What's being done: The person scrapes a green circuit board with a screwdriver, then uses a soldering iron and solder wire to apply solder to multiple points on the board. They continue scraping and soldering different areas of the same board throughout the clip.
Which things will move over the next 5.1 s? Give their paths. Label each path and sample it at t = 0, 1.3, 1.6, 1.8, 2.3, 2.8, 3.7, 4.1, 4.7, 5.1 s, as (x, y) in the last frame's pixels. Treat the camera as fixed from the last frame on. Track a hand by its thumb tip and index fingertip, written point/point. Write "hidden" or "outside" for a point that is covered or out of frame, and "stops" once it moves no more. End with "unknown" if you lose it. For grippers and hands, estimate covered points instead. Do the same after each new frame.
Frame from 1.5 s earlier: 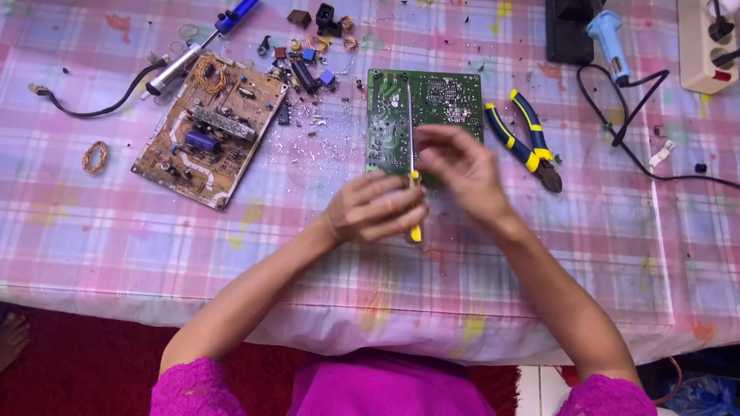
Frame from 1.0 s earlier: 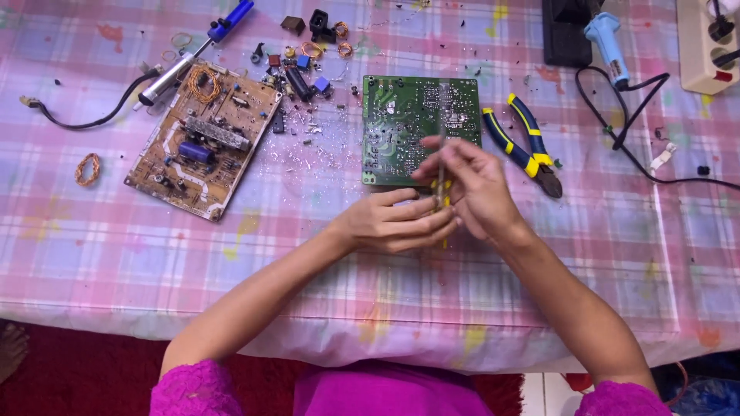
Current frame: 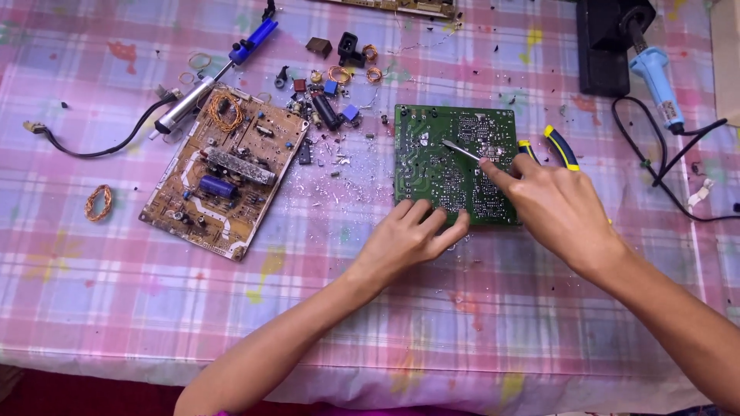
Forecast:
yellow-handled screwdriver: (534, 183) (537, 160) (540, 160) (539, 159) (512, 156) (533, 182) (540, 163) (539, 173) (538, 158) (537, 168)
green circuit board: (457, 165) (450, 166) (449, 167) (449, 166) (441, 161) (447, 163) stops
left hand: (427, 212)/(462, 215) (423, 225)/(430, 241) (435, 231)/(437, 250) (443, 233)/(438, 257) (452, 238)/(451, 256) (454, 234)/(452, 254) (461, 234)/(456, 256) (466, 242)/(469, 243) (468, 240)/(470, 235) (465, 245)/(469, 239)
right hand: (525, 189)/(484, 159) (554, 166)/(490, 145) (553, 168)/(488, 148) (552, 166)/(485, 146) (504, 162)/(498, 171) (507, 185)/(478, 156) (523, 167)/(461, 147) (500, 170)/(481, 179) (494, 154)/(487, 161) (490, 165)/(492, 171)

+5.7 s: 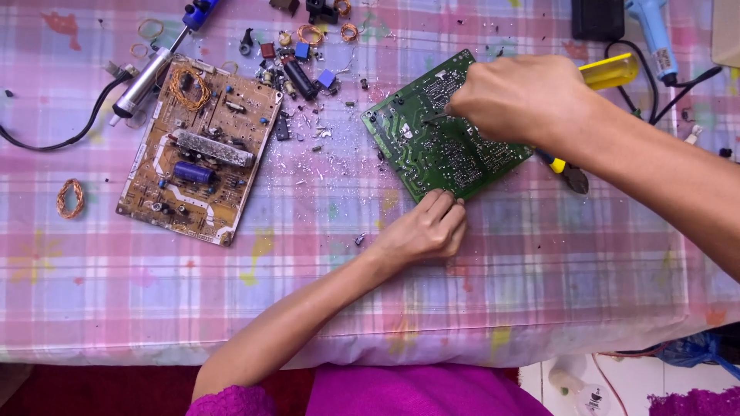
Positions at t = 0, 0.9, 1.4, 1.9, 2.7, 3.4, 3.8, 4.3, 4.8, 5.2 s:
yellow-handled screwdriver: (534, 95) (532, 91) (531, 96) (529, 93) (521, 84) (542, 145) (536, 136) (530, 119) (533, 114) (526, 139)
right hand: (497, 107)/(486, 121) (493, 102)/(441, 115) (507, 107)/(448, 103) (487, 110)/(480, 115) (473, 102)/(470, 112) (502, 148)/(477, 132) (498, 135)/(471, 137) (478, 128)/(486, 139) (491, 116)/(468, 128) (474, 132)/(473, 145)

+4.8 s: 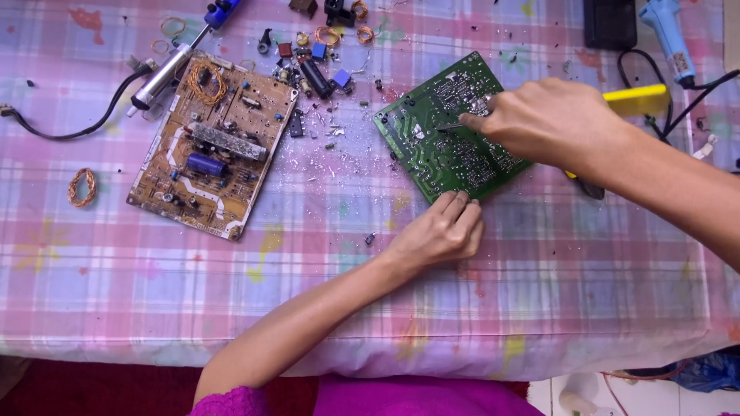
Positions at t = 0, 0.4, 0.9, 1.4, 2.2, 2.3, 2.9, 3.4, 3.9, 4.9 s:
yellow-handled screwdriver: (555, 113) (545, 141) (557, 117) (558, 105) (557, 106) (555, 96) (546, 142) (470, 164) (371, 118) (377, 127)
green circuit board: (453, 132) (455, 133) (455, 134) (456, 133) (459, 136) (461, 135) (451, 127) (464, 121) stops
light blue soldering iron: (663, 17) (663, 17) (663, 17) (663, 17) (663, 17) (663, 17) (663, 17) (663, 17) (663, 17) (546, 111)
left hand: (472, 212)/(476, 210) (471, 214)/(476, 209) (471, 213)/(468, 226) (473, 213)/(478, 209) (467, 210)/(468, 219) (468, 210)/(465, 222) (450, 193)/(448, 197) (496, 236)/(520, 227) (350, 134)/(339, 120) (359, 132)/(339, 128)
right hand: (512, 115)/(487, 128) (492, 133)/(491, 147) (518, 119)/(457, 116) (510, 116)/(473, 125) (504, 121)/(456, 114) (506, 116)/(453, 113) (488, 133)/(474, 129) (464, 106)/(447, 94) (628, 81)/(664, 70) (595, 104)/(582, 105)

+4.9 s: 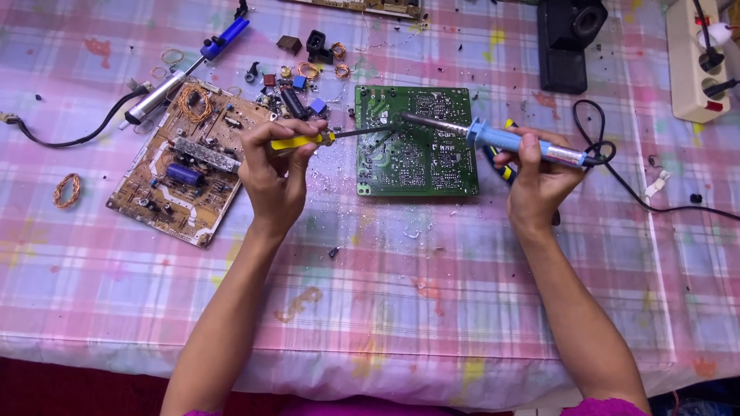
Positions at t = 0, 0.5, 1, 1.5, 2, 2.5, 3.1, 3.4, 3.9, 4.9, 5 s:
light blue soldering iron: (491, 136) (499, 138) (497, 142) (496, 142) (490, 146) (490, 147) (467, 166) (441, 186) (468, 164) (466, 165) (460, 169)
left hand: (310, 140)/(292, 135) (314, 140)/(292, 134) (326, 138)/(303, 136) (331, 141)/(308, 142) (333, 146)/(310, 146) (334, 148)/(311, 148) (332, 147)/(308, 150) (328, 143)/(307, 144) stops
right hand: (529, 130)/(521, 132) (535, 128)/(525, 133) (538, 135)/(527, 140) (533, 135)/(523, 138) (526, 140)/(517, 143) (529, 146)/(519, 146) (485, 179)/(487, 177) (445, 215)/(443, 210) (486, 177)/(488, 174) (483, 179)/(484, 179) (472, 189)/(475, 187)

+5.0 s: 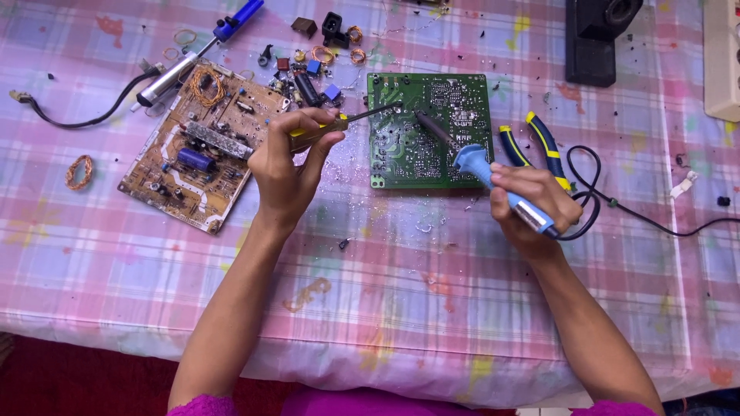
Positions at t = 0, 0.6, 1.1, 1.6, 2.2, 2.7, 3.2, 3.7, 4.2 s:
yellow-handled screwdriver: (341, 121) (344, 123) (344, 123) (345, 123) (353, 132) stops
light blue soldering iron: (478, 164) (498, 145) (500, 143) (500, 144) (513, 141) (499, 147) (502, 117) (480, 160) (509, 138)
left hand: (342, 128)/(318, 130) (347, 133)/(323, 135) (347, 133)/(323, 136) (347, 134)/(323, 136) (355, 142)/(331, 142) (354, 141)/(330, 140) (351, 144)/(327, 137) (354, 142)/(330, 142) (354, 146)/(332, 147)
right hand: (490, 185)/(493, 183) (525, 152)/(520, 152) (536, 150)/(528, 149) (534, 150)/(526, 149) (560, 139)/(547, 141) (522, 154)/(520, 157) (536, 105)/(528, 110) (490, 182)/(493, 179) (555, 137)/(542, 140)

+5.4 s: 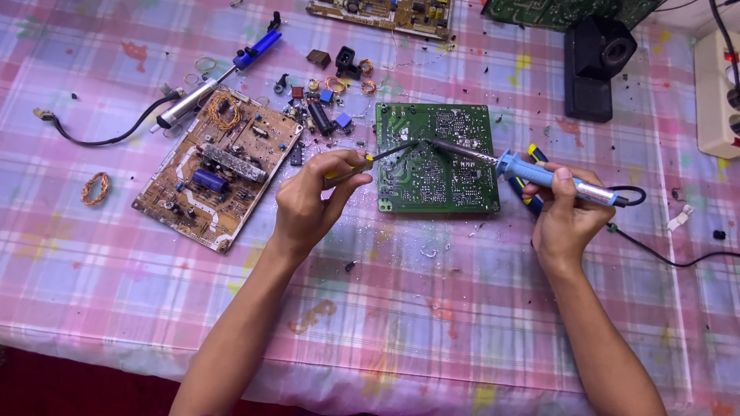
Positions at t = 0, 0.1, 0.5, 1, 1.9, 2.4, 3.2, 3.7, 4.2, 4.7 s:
light blue soldering iron: (518, 168) (517, 167) (500, 112) (493, 82) (528, 151) (527, 150) (522, 155) (493, 100) (465, 78) (462, 82)
left hand: (367, 180)/(346, 173) (367, 180)/(346, 173) (365, 176)/(344, 170) (363, 173)/(339, 164) (359, 169)/(338, 162) stops
right hand: (562, 168)/(549, 173) (560, 167)/(548, 173) (523, 78)/(523, 83) (509, 41)/(511, 49) (570, 141)/(558, 151) (571, 139)/(557, 147) (563, 149)/(556, 154) (504, 87)/(506, 78) (470, 59)/(470, 49) (461, 58)/(466, 53)

